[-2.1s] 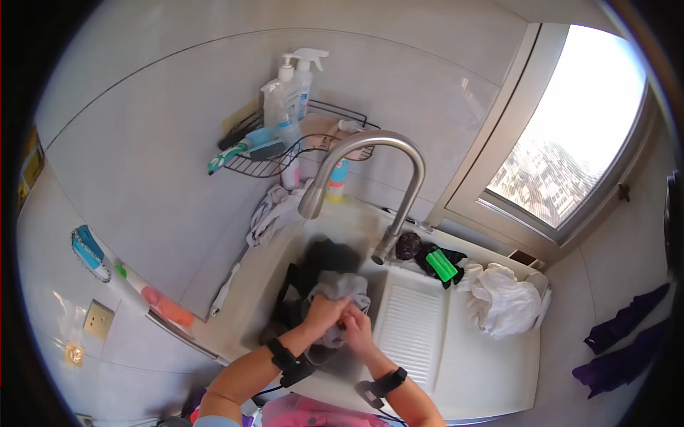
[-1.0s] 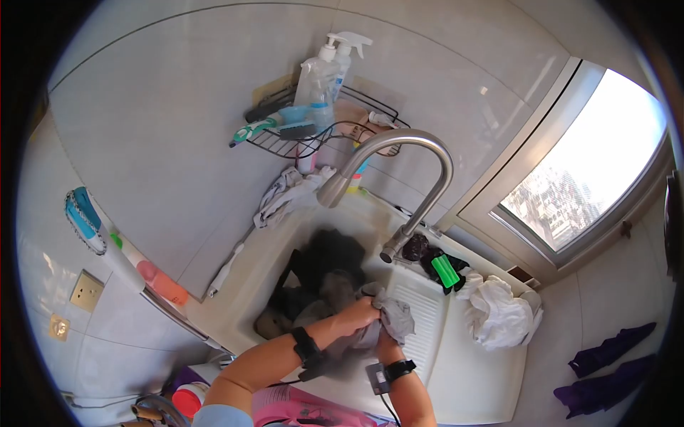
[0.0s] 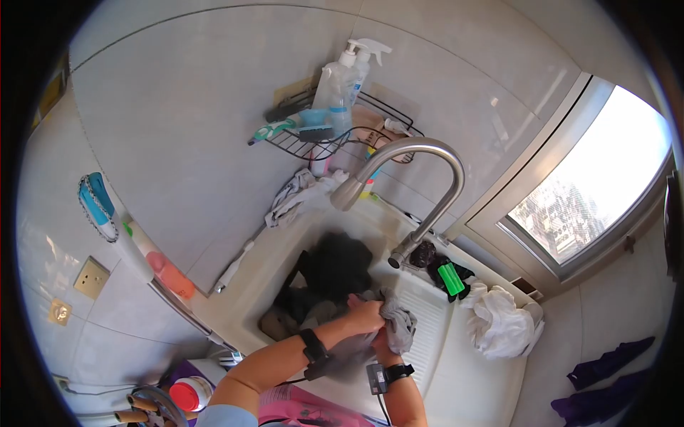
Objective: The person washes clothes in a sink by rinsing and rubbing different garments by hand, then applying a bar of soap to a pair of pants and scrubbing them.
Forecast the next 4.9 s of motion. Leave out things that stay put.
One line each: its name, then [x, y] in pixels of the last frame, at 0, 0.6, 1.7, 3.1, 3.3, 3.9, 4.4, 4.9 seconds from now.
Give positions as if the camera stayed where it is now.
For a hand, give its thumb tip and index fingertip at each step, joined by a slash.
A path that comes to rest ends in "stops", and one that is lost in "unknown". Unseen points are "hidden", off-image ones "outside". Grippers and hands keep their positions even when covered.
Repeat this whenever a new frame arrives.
gray pants: [383, 323] [358, 291] [356, 278] [374, 305] [372, 309] [352, 288] stops
left hand: [386, 320]/[389, 313] [334, 306]/[318, 293] [339, 226]/[345, 228] [394, 364]/[397, 353] [396, 354]/[406, 342] [356, 281]/[367, 275] [353, 297]/[357, 293] [356, 295]/[362, 293]
right hand: [374, 312]/[379, 298] [450, 220]/[439, 218] [352, 306]/[342, 302] [452, 312]/[446, 293] [449, 319]/[440, 308] [371, 315]/[377, 300] [362, 302]/[360, 295] [362, 318]/[364, 305]

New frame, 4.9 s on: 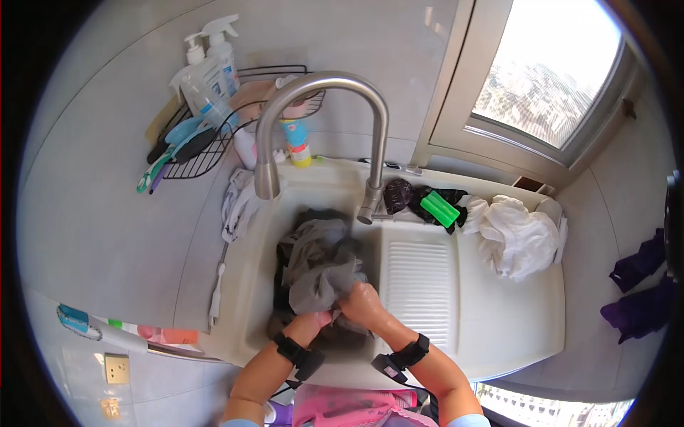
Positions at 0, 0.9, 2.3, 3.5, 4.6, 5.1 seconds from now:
gray pants: [321, 272] [326, 273] [321, 278] [320, 280] [325, 285] [315, 292]
left hand: [328, 276]/[338, 270] [322, 296]/[325, 293] [302, 293]/[296, 292] [309, 287]/[305, 276] [309, 279]/[311, 279] [307, 282]/[308, 274]
right hand: [344, 299]/[342, 283] [341, 282]/[333, 270] [353, 251]/[342, 250] [329, 287]/[322, 282] [341, 313]/[344, 308] [321, 267]/[321, 264]

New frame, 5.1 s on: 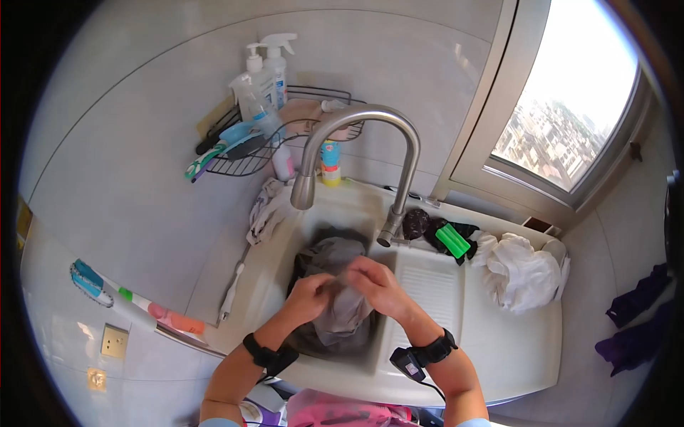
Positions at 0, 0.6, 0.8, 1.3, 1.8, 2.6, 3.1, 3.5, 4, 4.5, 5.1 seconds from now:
gray pants: [337, 297] [332, 293] [338, 284] [339, 296] [355, 301] [330, 290] [343, 264] [340, 268] [337, 291] [343, 285] [328, 291]
left hand: [329, 288]/[330, 281] [307, 275]/[313, 270] [330, 293]/[335, 288] [335, 306]/[341, 304] [353, 345]/[359, 319] [333, 336]/[332, 323] [333, 273]/[325, 249] [293, 249]/[301, 222] [279, 259]/[291, 272] [347, 290]/[347, 291] [227, 263]/[230, 262]
right hand: [349, 273]/[348, 271] [354, 327]/[352, 322] [329, 317]/[325, 312] [338, 338]/[340, 323] [380, 316]/[369, 301] [350, 314]/[352, 317] [358, 253]/[348, 253] [364, 302]/[363, 277] [385, 313]/[380, 304] [399, 295]/[398, 300] [366, 308]/[386, 304]

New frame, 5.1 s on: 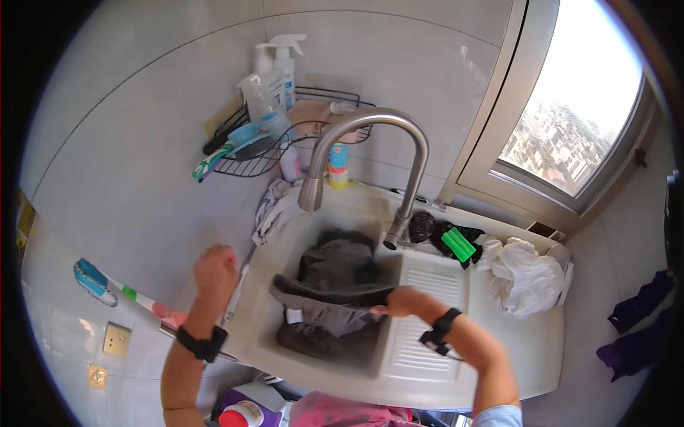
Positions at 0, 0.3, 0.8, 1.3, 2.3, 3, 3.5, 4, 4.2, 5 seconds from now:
gray pants: [333, 294] [343, 299] [344, 298] [336, 320] [319, 247] [369, 316] [412, 311] [407, 316] [413, 307] [409, 325]
left hand: [233, 264]/[237, 263] [303, 299]/[309, 290] [306, 313]/[300, 294] [345, 244]/[360, 253] [223, 113]/[246, 124] [334, 285]/[360, 277] [375, 296]/[396, 302] [374, 331]/[375, 326] [386, 325]/[383, 318] [394, 339]/[398, 313]
right hand: [372, 311]/[391, 307] [427, 299]/[416, 287] [392, 297]/[396, 286] [337, 271]/[342, 258] [393, 288]/[388, 288] [415, 350]/[393, 331] [465, 298]/[451, 295] [452, 294]/[437, 290] [429, 300]/[432, 296] [429, 314]/[422, 301]

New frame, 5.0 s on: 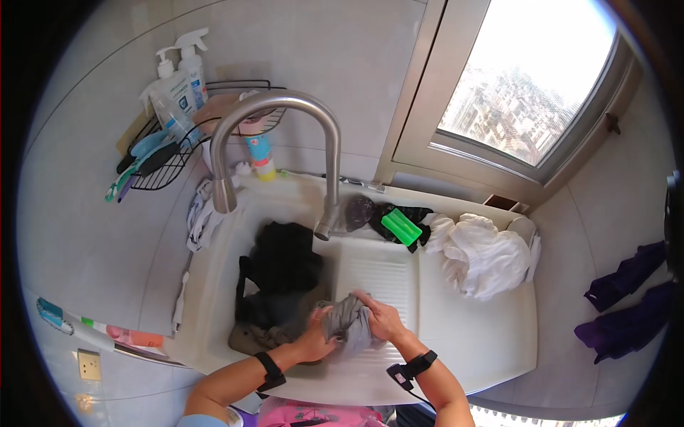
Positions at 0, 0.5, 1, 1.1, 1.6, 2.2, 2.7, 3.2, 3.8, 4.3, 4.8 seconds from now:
gray pants: [348, 322] [341, 328] [357, 318] [363, 315] [347, 315] [343, 310] [344, 312] [349, 304] [273, 282] [312, 307] [418, 391]
left hand: [336, 338]/[335, 309] [303, 313]/[307, 325] [340, 302]/[339, 292] [350, 302]/[346, 286] [353, 352]/[362, 350] [341, 354]/[348, 357] [355, 357]/[357, 354] [332, 281]/[317, 250] [251, 280]/[266, 274] [292, 324]/[292, 307] [272, 289]/[275, 259]
right hand: [369, 309]/[359, 295] [376, 325]/[373, 321] [385, 310]/[379, 311] [389, 302]/[378, 303] [363, 294]/[357, 299] [341, 317]/[346, 302] [340, 312]/[340, 308] [382, 296]/[371, 297] [345, 320]/[346, 301] [308, 328]/[304, 322] [422, 416]/[418, 409]

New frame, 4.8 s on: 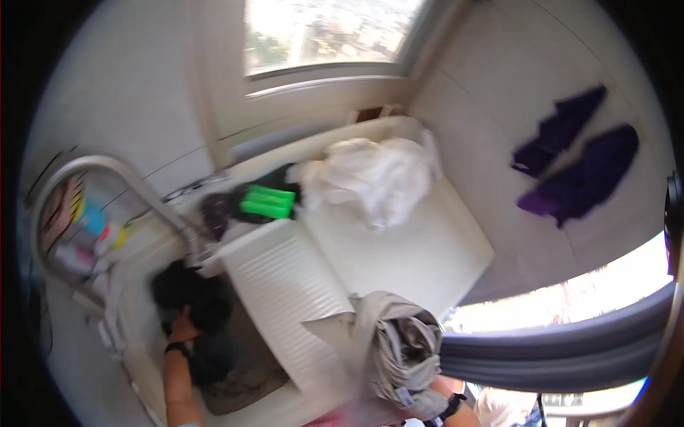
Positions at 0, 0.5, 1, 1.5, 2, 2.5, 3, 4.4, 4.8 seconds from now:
gray pants: [393, 350] [420, 348] hidden hidden hidden hidden hidden hidden hidden
black garment: [195, 310] [192, 299] [200, 331] [168, 357] [168, 354] [187, 316] [185, 301] [122, 340] [185, 331]
left hand: [201, 336]/[185, 306] [235, 319]/[226, 307] [204, 338]/[194, 325] [124, 361]/[105, 323] [129, 382]/[113, 355] [211, 355]/[198, 324] [197, 326]/[194, 314] unknown
right hand: [415, 372]/[406, 366] [427, 364]/[427, 364] [394, 343]/[389, 343] [344, 364]/[323, 338] [203, 342]/[196, 315] [219, 361]/[207, 331] [213, 317]/[212, 309] [150, 279]/[154, 262] [216, 320]/[208, 291]

